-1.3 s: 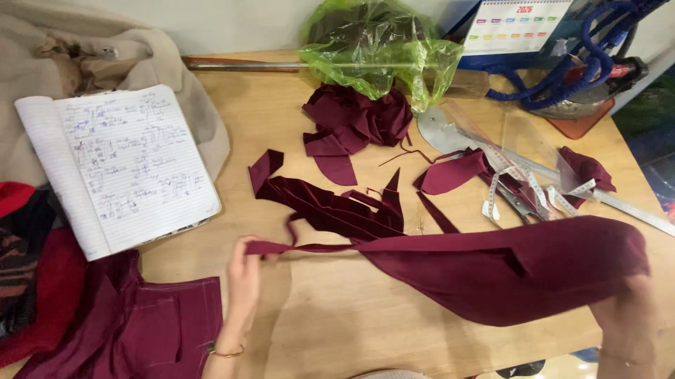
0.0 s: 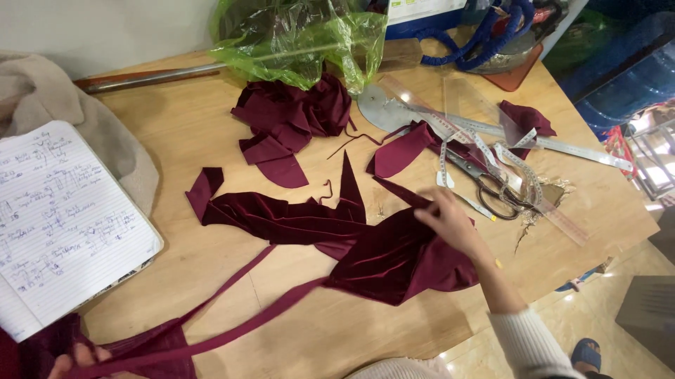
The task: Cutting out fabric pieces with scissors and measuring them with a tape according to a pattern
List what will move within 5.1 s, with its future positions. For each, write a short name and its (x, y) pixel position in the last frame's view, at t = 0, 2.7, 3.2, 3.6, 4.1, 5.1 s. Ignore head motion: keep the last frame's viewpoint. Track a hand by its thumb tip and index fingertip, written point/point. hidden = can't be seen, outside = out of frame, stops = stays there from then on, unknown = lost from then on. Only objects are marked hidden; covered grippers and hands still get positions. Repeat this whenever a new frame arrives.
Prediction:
long maroon velvet piece with strips: (374, 251) (377, 264) (376, 272) (359, 258) (350, 272) (342, 284)
small folded maroon velvet scrap: (524, 122) (512, 140) (453, 165) (418, 167) stops
bunch of maroon fabric offcuts: (403, 151) (254, 347) (278, 347) (244, 362) (268, 350) (264, 328)
left hand: (75, 375)/(70, 354) (244, 347)/(215, 339) (291, 332)/(264, 317) (287, 360)/(261, 368) (295, 336)/(286, 327) (306, 325)/(278, 323)
right hand: (416, 214)/(418, 194) (538, 90)/(539, 101) (474, 131)/(480, 139) (369, 223)/(351, 199) (328, 286)/(315, 285) (472, 211)/(486, 189)

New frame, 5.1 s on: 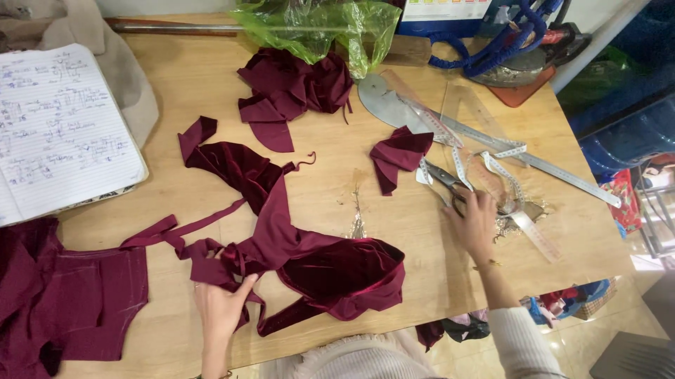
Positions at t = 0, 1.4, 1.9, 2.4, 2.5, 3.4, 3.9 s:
large tailor's scissors: (459, 191) (456, 187) (471, 200) (507, 242) (505, 247) (281, 313) (292, 310)
long maroon velvet piece with strips: (301, 247) (363, 262) (363, 262) (304, 253) (301, 252) (284, 248) (284, 248)
bunch of maroon fabric offcuts: (216, 267) hidden hidden (139, 323) (138, 324) outside outside
right hand: (441, 207)/(460, 189) (452, 211)/(468, 200) (472, 223)/(481, 223) (508, 286)/(499, 241) (501, 289)/(486, 245) (308, 336)/(268, 295) (317, 323)/(288, 298)

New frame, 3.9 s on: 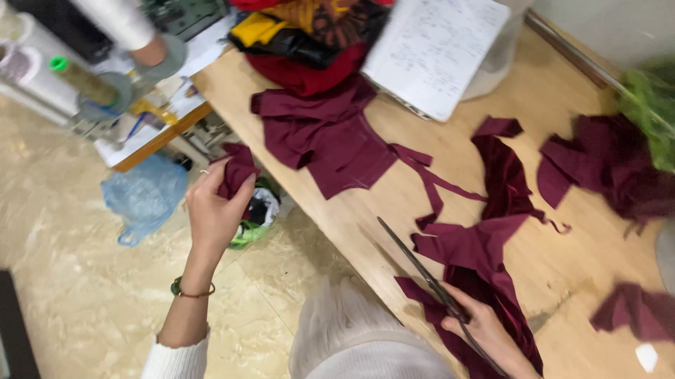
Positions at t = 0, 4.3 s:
large tailor's scissors: (443, 295) (529, 253)
bunch of maroon fabric offcuts: (237, 171) (219, 127)
left hand: (251, 177)/(234, 179) (228, 114)/(208, 117)
right hand: (442, 323)/(440, 283) (527, 284)/(547, 252)

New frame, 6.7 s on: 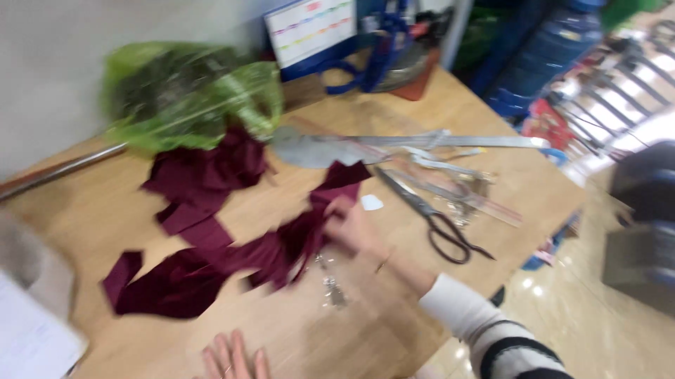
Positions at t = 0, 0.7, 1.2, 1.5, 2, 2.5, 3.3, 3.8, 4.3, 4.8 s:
long maroon velvet piece with strips: (248, 261) (332, 140) (331, 139) (330, 145) stops
wide maroon fabric piece: (202, 179) (202, 179) (202, 189) (211, 205) (211, 222) (237, 287) (225, 282) (220, 282) (239, 329) (217, 296)
left hand: (259, 352)/(235, 334) (219, 269)/(186, 248) (251, 314)/(249, 301) outside/(203, 370) (189, 366)/(150, 371) (237, 346)/(192, 338) (253, 342)/(227, 326) outside/(194, 375) outside outside/(92, 370)
right hand: (325, 223)/(325, 217) (318, 214)/(309, 195) (325, 180)/(326, 167) (273, 221)/(264, 199) (272, 280)/(257, 277) (316, 357)/(293, 345) (338, 234)/(330, 233) (301, 250)/(294, 226) (352, 296)/(350, 275) (336, 172)/(335, 173)

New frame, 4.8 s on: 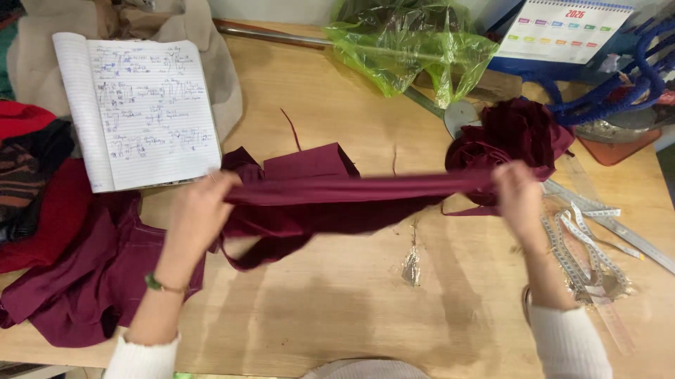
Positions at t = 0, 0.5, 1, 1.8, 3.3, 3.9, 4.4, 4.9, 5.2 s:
wide maroon fabric piece: (332, 200) (341, 207) (325, 250) (330, 231) (501, 158) stops
left hand: (234, 198)/(240, 185) (196, 256)/(208, 225) (249, 261)/(225, 230) (267, 187)/(264, 174) (347, 212)/(363, 201) (353, 257)/(346, 221) (249, 281)/(264, 289) outside (146, 291)/(113, 270)
right hand: (494, 173)/(493, 174) (517, 213)/(511, 231) (497, 248)/(495, 248) outside/(674, 199) (401, 210)/(399, 198) (346, 243)/(334, 233) (387, 275)/(380, 261) (371, 279)/(371, 269) (418, 296)/(439, 281)

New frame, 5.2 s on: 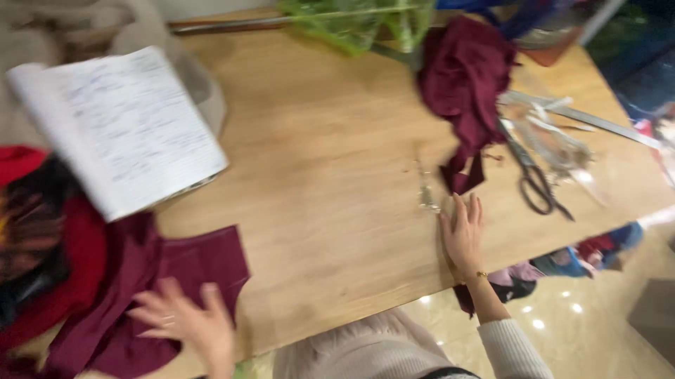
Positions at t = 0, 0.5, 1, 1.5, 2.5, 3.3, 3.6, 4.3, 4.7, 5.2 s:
green plastic bag with dark contents: (359, 21) (359, 21) (359, 21) (359, 21) outside outside outside (550, 26) (397, 117) (381, 138)
wide maroon fabric piece: (466, 82) (466, 82) (475, 69) (467, 64) stops
left hand: (207, 288)/(164, 282) (311, 213)/(289, 193) (309, 207)/(288, 188) (299, 202)/(270, 189) (283, 182)/(258, 168) (283, 182)/(259, 168) (282, 182)/(258, 169) (378, 163)/(359, 136) (389, 138)/(374, 109) (355, 153)/(349, 149)
right hand: (442, 214)/(454, 195) (503, 154)/(504, 156) (602, 93)/(592, 97) (432, 101)/(433, 90) outside outside outside outside outside (449, 75)/(456, 47)

